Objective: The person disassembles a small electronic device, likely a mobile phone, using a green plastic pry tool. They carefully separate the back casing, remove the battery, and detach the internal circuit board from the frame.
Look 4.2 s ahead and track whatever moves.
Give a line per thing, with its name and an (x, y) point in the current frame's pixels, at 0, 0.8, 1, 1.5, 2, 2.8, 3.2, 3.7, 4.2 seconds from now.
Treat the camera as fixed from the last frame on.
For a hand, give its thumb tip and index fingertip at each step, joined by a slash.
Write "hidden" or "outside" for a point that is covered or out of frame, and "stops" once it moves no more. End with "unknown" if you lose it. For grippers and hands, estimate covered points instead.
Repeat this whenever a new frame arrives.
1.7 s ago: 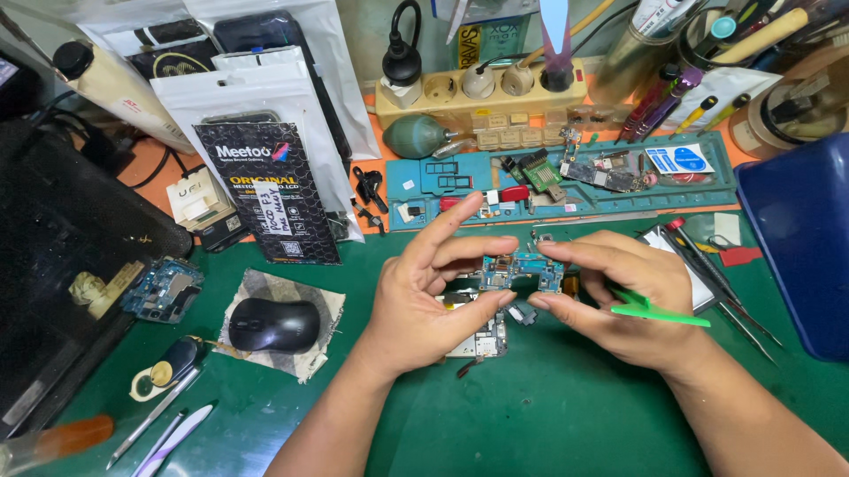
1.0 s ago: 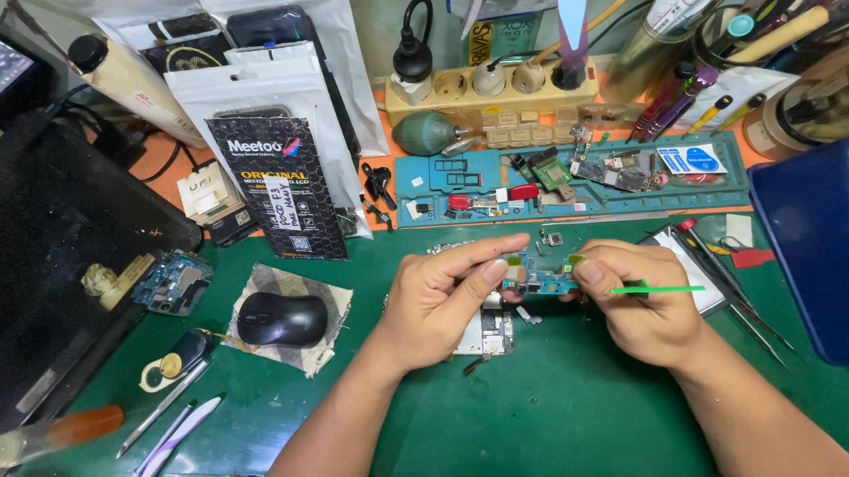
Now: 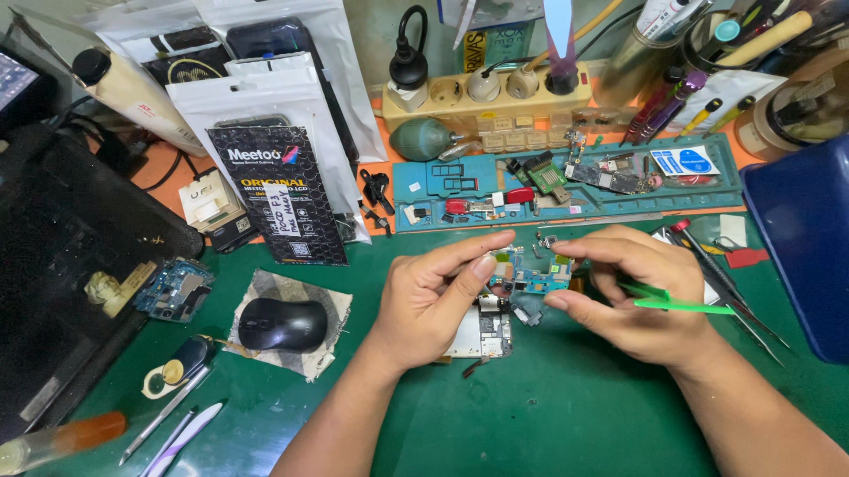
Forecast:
small blue circuit board: (531, 276) (528, 274) (532, 284) (537, 328) stops
green plastic pry tool: (671, 303) (639, 308) (629, 299) (569, 317) (645, 278) hidden hidden hidden hidden
phone motherboard with copper foil: hidden hidden hidden (470, 262) (472, 264) (514, 257) (524, 262) (520, 261) (529, 293)
left hand: (489, 265)/(508, 239) (504, 298)/(520, 268) (502, 292)/(515, 257) (455, 278)/(448, 246) (453, 264)/(446, 259) (486, 264)/(471, 242) (480, 276)/(480, 279) (492, 263)/(475, 236) (495, 271)/(489, 293)
right hand: (551, 293)/(558, 246) (544, 293)/(554, 286) (552, 312)/(555, 289) (550, 361)/(535, 325) (623, 258)/(677, 288) (552, 275)/(563, 241) (565, 272)/(584, 258) (561, 279)/(571, 227) (576, 258)/(570, 214)

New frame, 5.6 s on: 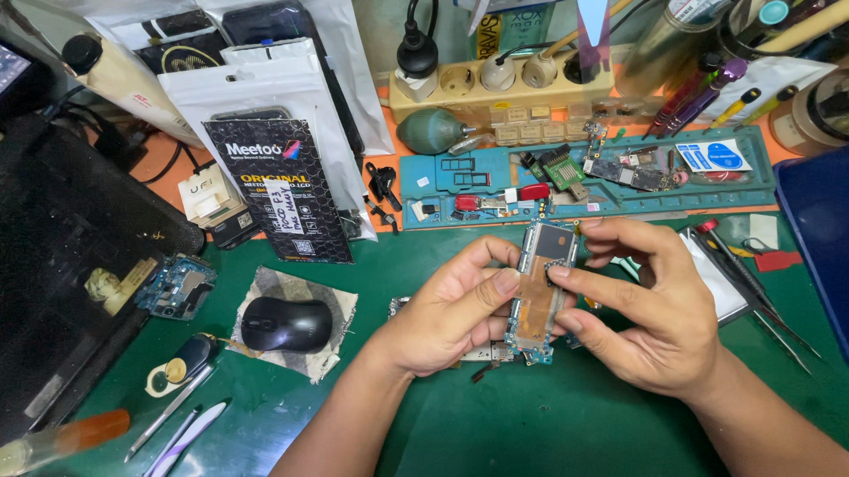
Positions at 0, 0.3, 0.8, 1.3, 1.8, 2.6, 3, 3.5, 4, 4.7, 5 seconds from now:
phone motherboard with copper foil: (540, 290) (532, 282) (525, 275) (533, 280) (558, 298) (538, 272) (532, 264) (558, 286) stops
left hand: (513, 281)/(520, 272) (514, 273)/(518, 248) (523, 269)/(515, 245) (517, 266)/(513, 255) (535, 293)/(549, 281) (511, 273)/(519, 245) (523, 285)/(517, 248) (534, 290)/(544, 271) (532, 291)/(535, 277) stops
right hand: (566, 313)/(562, 274) (553, 323)/(546, 304) (535, 329)/(537, 312) (552, 322)/(562, 311) (585, 309)/(590, 306) (531, 351)/(543, 328) (548, 333)/(578, 288) (582, 285)/(586, 265) (576, 281)/(578, 260) stops

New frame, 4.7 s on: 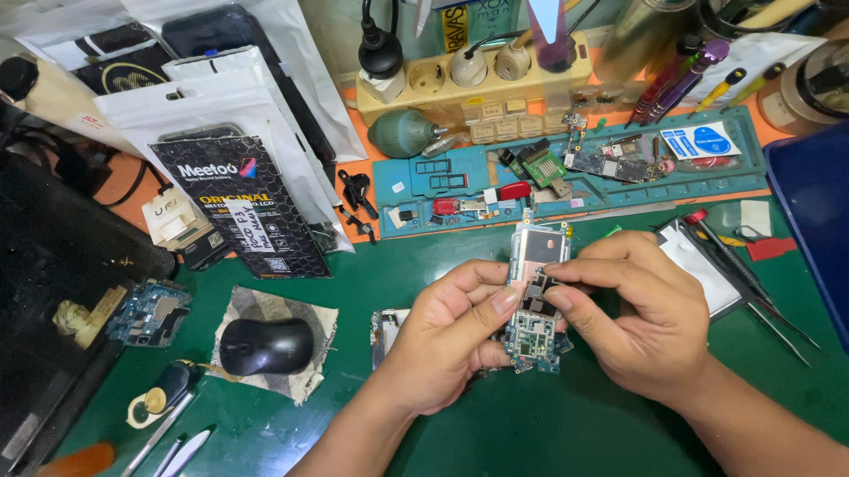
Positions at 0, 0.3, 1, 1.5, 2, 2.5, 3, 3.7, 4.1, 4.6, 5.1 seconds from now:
left hand: (512, 301)/(516, 284) (512, 302)/(514, 285) (512, 301)/(516, 286) (511, 302)/(512, 288) (511, 304)/(512, 287) (514, 305)/(511, 286) (517, 314)/(514, 291) (514, 305)/(510, 283) (525, 324)/(508, 271) (524, 319)/(512, 266) (532, 328)/(527, 266)
right hand: (554, 292)/(557, 269) (556, 293)/(557, 270) (553, 295)/(557, 272) (555, 297)/(560, 273) (555, 297)/(559, 273) (553, 295)/(557, 272) (552, 297)/(557, 273) (560, 329)/(566, 308) (531, 353)/(530, 337) (558, 300)/(558, 300) (549, 302)/(557, 311)

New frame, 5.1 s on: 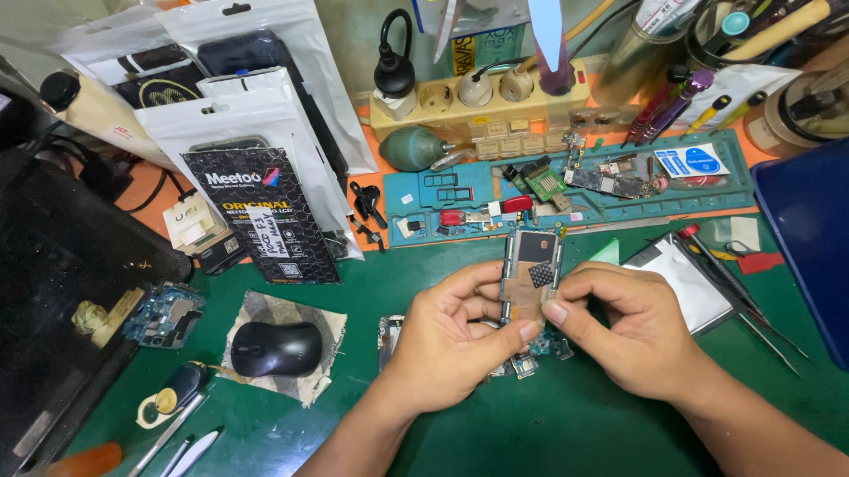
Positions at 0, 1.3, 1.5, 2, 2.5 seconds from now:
left hand: (534, 330)/(530, 272) (510, 295)/(511, 229) (517, 301)/(512, 231) (523, 305)/(513, 234) (517, 307)/(516, 241)
right hand: (550, 306)/(558, 314) (528, 331)/(531, 321) (533, 332)/(534, 322) (536, 334)/(542, 330) (528, 349)/(546, 312)

